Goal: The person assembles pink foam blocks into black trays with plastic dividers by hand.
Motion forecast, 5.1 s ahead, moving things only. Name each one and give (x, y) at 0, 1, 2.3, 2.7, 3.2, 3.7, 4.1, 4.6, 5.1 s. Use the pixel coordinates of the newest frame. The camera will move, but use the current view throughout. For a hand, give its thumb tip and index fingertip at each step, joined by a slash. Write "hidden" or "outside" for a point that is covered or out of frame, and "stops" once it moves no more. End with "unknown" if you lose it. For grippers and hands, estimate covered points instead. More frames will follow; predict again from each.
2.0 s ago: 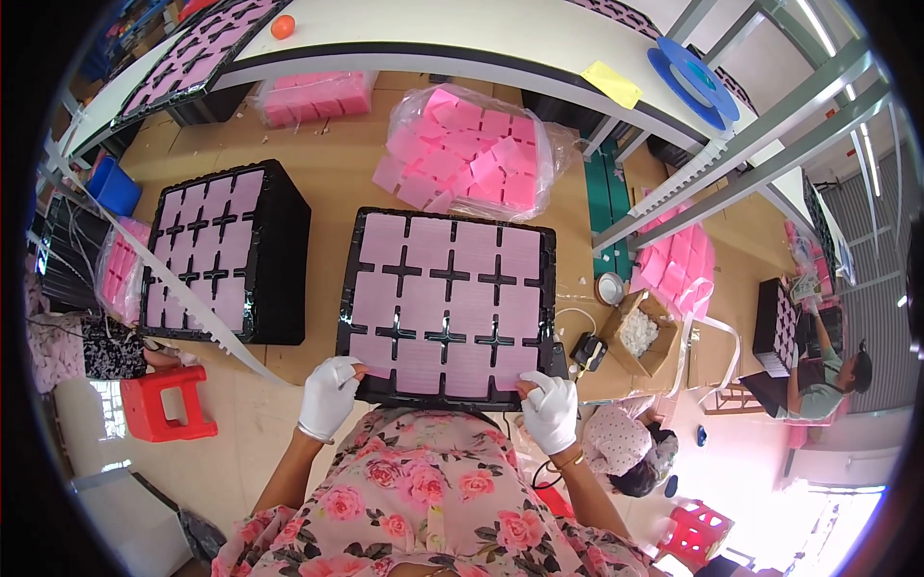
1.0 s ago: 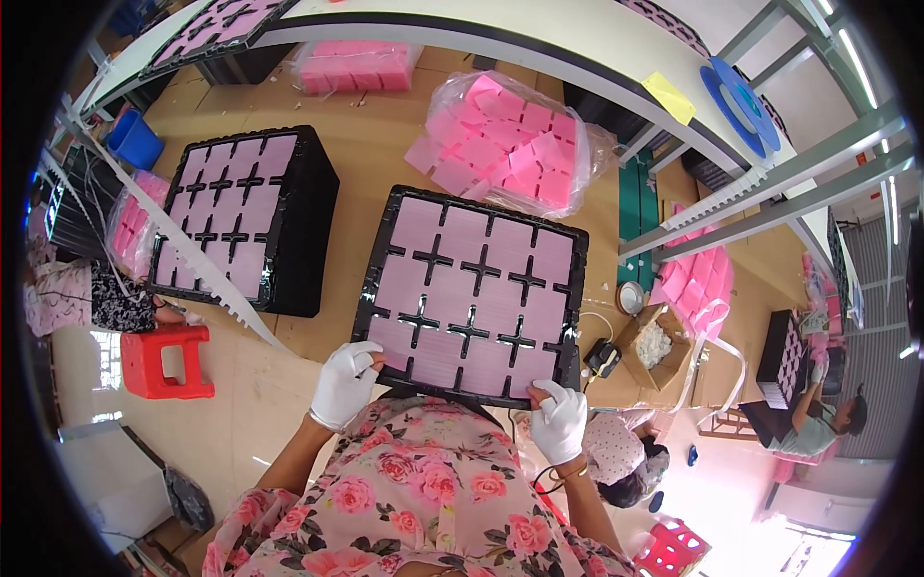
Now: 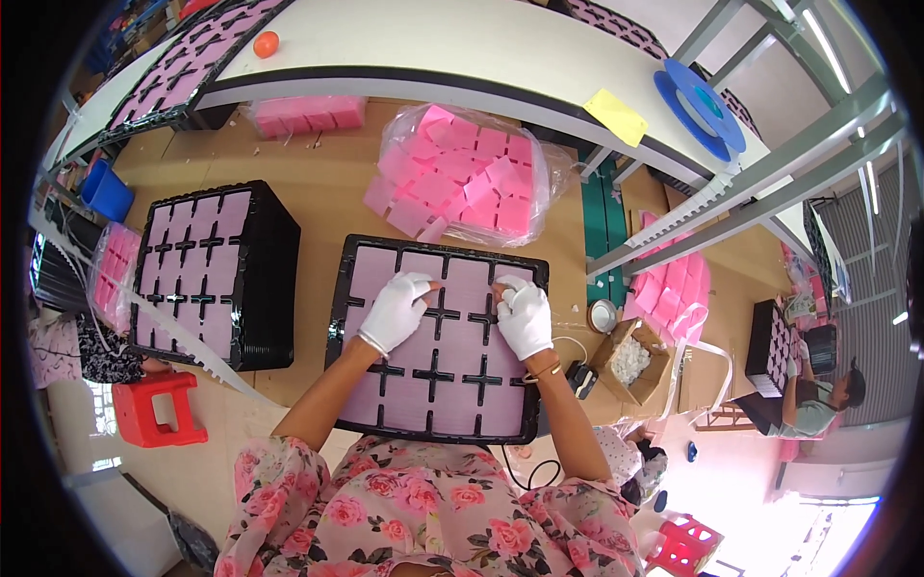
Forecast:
black tray with pink foam sheet: (437, 342) (437, 342) (437, 342) (437, 342) (440, 338) (444, 338) (400, 289) (219, 269) (209, 258)
left hand: (428, 298)/(436, 286) (386, 269)/(390, 257) (387, 407)/(383, 404) (365, 401)/(360, 401) (325, 363)/(324, 353) (367, 375)/(328, 328) (289, 347)/(261, 294) (153, 299)/(148, 292) (158, 274)/(151, 262)
right hand: (504, 300)/(497, 290) (523, 286)/(517, 282) (451, 408)/(449, 403) (501, 409)/(498, 408) (539, 400)/(540, 388) (536, 388)/(565, 359) (504, 357)/(541, 318) (284, 292)/(307, 257) (251, 295)/(277, 255)

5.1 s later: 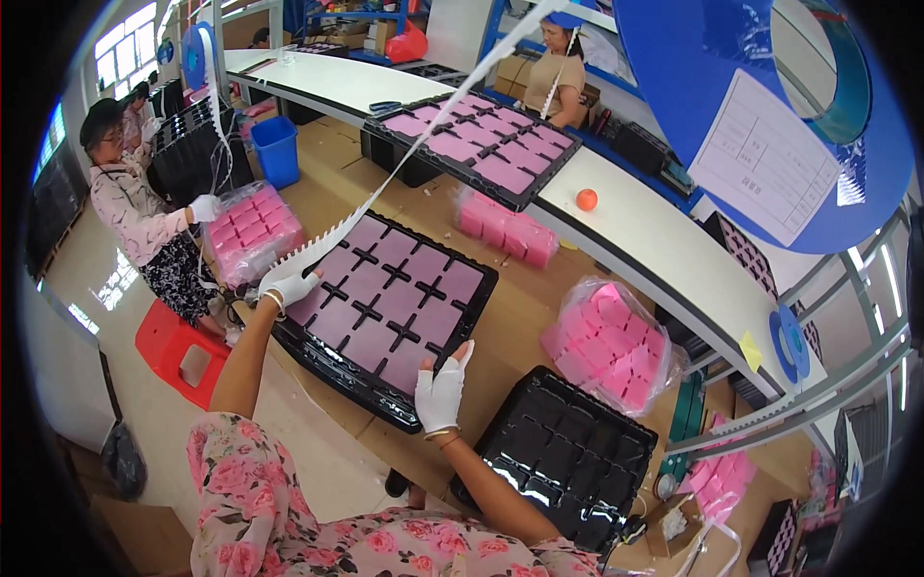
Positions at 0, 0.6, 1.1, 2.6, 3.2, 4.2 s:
long white strip of tabs: (393, 176) (433, 212) (493, 340) (548, 363) (506, 335) (563, 350)
small white tab: hidden hidden hidden (504, 457) (542, 398) (546, 398)
left hand: (319, 274)/(311, 257) (342, 350)/(342, 334) (398, 403)/(391, 386) (485, 452)/(483, 448) (467, 457)/(468, 454) (498, 453)/(498, 449)
right hand: (427, 361)/(469, 344) (418, 392)/(459, 361) (397, 428)/(392, 397) (510, 469)/(516, 466) (551, 397)/(553, 395) (513, 454)/(518, 451)

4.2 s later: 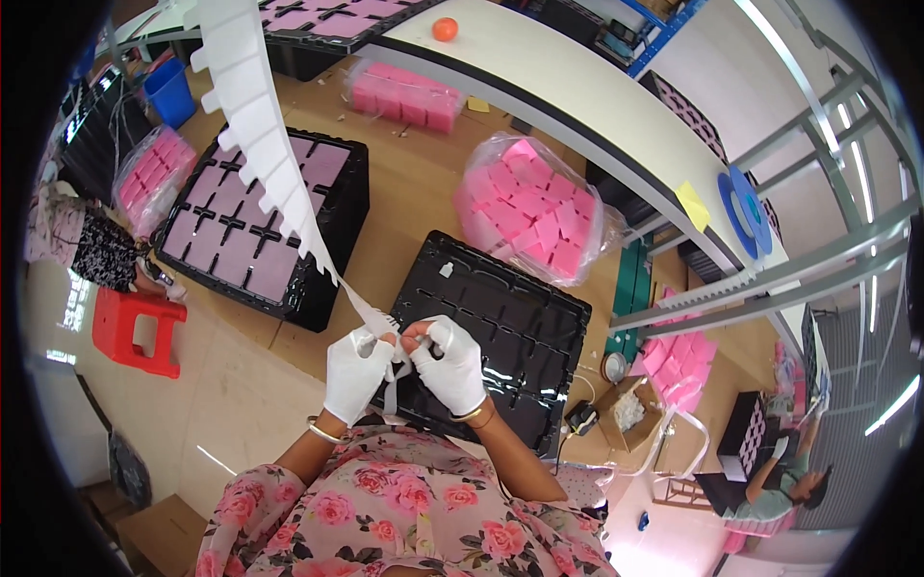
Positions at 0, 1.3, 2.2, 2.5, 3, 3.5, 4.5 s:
long white strip of tabs: (271, 159) (182, 243) (258, 168) (262, 173) (256, 200) (305, 209) (358, 205)
small white tab: hidden (552, 321) (555, 329) (514, 357) (393, 354) (414, 379) (421, 385)
left hand: (393, 339)/(395, 334) (350, 341)/(350, 341) (333, 323)/(328, 334) (361, 341)/(364, 338) (379, 363)/(377, 366) (335, 364)/(336, 359) (361, 366)/(363, 362)
right hand: (409, 338)/(413, 334) (561, 317)/(563, 317) (565, 334)/(567, 331) (518, 357)/(525, 354) (396, 361)/(401, 353) (422, 374)/(423, 374) (425, 388)/(432, 387)

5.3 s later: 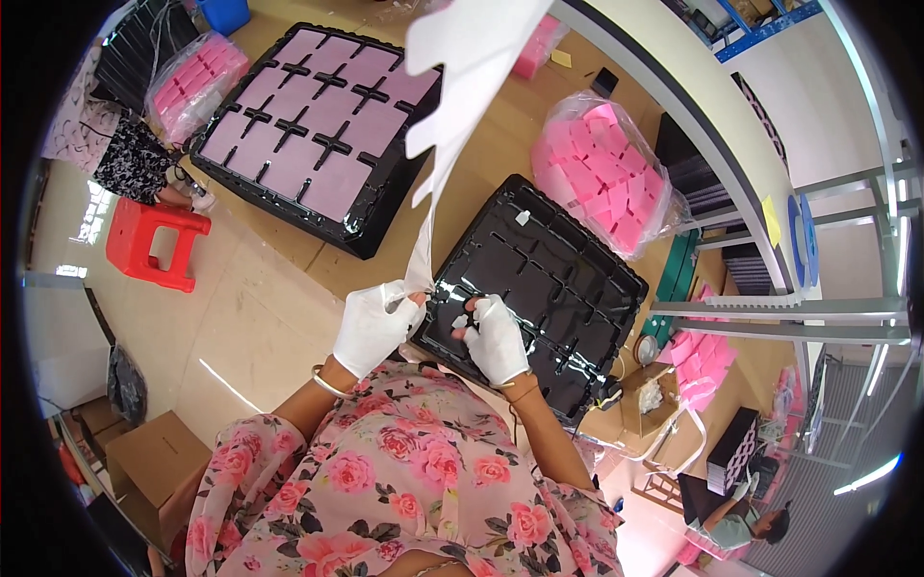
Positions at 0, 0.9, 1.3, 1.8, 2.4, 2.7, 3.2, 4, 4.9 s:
long white strip of tabs: (450, 130) (443, 135) (442, 142) (481, 162) (443, 134) (353, 97) (256, 143) (264, 120) (278, 108)
small white tab: hidden hidden hidden hidden hidden (441, 289) (558, 386) (555, 378) (552, 386)
left hand: (418, 297)/(415, 298) (423, 299)/(421, 302) (426, 301)/(426, 303) (424, 293)/(422, 296) (431, 291)/(432, 292) (428, 283)/(430, 286) (383, 270)/(383, 274) (393, 263)/(390, 269) (402, 259)/(399, 263)
right hand: (468, 323)/(475, 311) (470, 330)/(475, 329) (472, 316)/(475, 316) (471, 308)/(473, 310) (442, 296)/(449, 289) (444, 304)/(449, 302) (572, 386)/(571, 387) (560, 380)/(563, 376) (561, 390)/(563, 391)

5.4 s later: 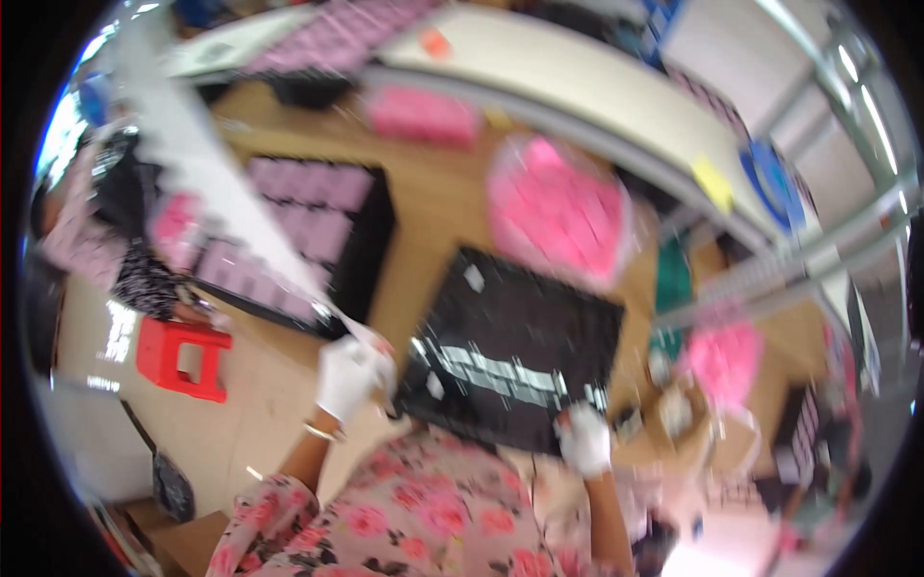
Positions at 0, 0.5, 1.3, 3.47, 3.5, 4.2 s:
long white strip of tabs: (231, 202) (267, 170) (219, 223) (237, 228) (242, 221) (322, 248)
left hand: (376, 354)/(383, 356) (381, 345)/(384, 350) (372, 338)/(376, 344) (373, 326)/(376, 329) (374, 325)/(377, 329) (379, 342)/(381, 336)
right hand: (564, 423)/(564, 424) (568, 421)/(567, 422) (572, 406)/(575, 405) (686, 374)/(689, 368) (692, 383)/(693, 378) (660, 380)/(659, 373)

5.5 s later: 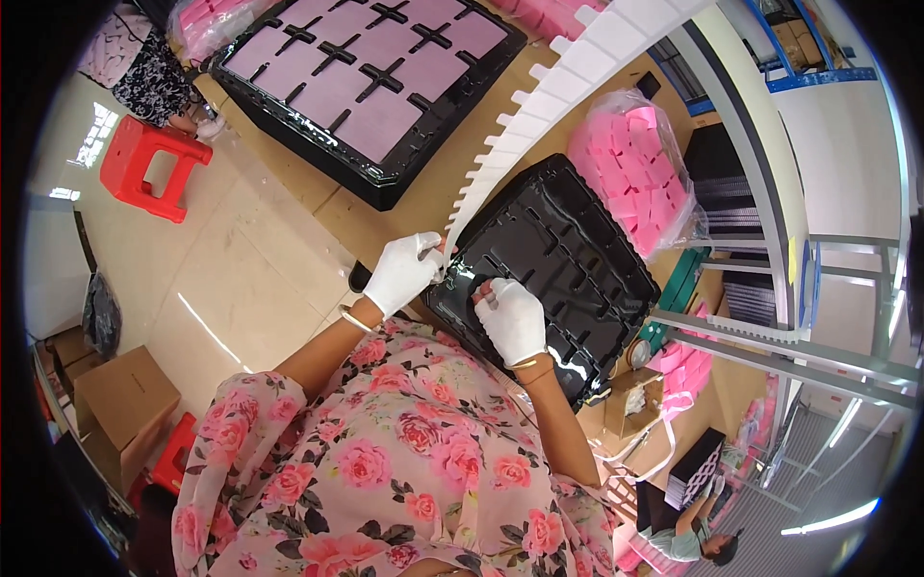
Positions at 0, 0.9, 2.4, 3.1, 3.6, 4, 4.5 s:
long white strip of tabs: (534, 115) (562, 134) (560, 127) (547, 131) (437, 80) (342, 78) (374, 40)
small white tab: (488, 296) (491, 297) (475, 295) (488, 300) (610, 335) hidden hidden
left hand: (436, 254)/(445, 251) (442, 253)/(448, 254) (443, 251)/(451, 251) (440, 255)/(449, 251) (448, 253)/(458, 228) (393, 242)/(397, 226) (398, 226)/(392, 222)
right hand: (478, 296)/(487, 297) (479, 300)/(485, 296) (473, 298)/(483, 298) (483, 297)/(490, 298) (608, 344)/(605, 343) (632, 398)/(629, 398) (620, 388)/(619, 386)

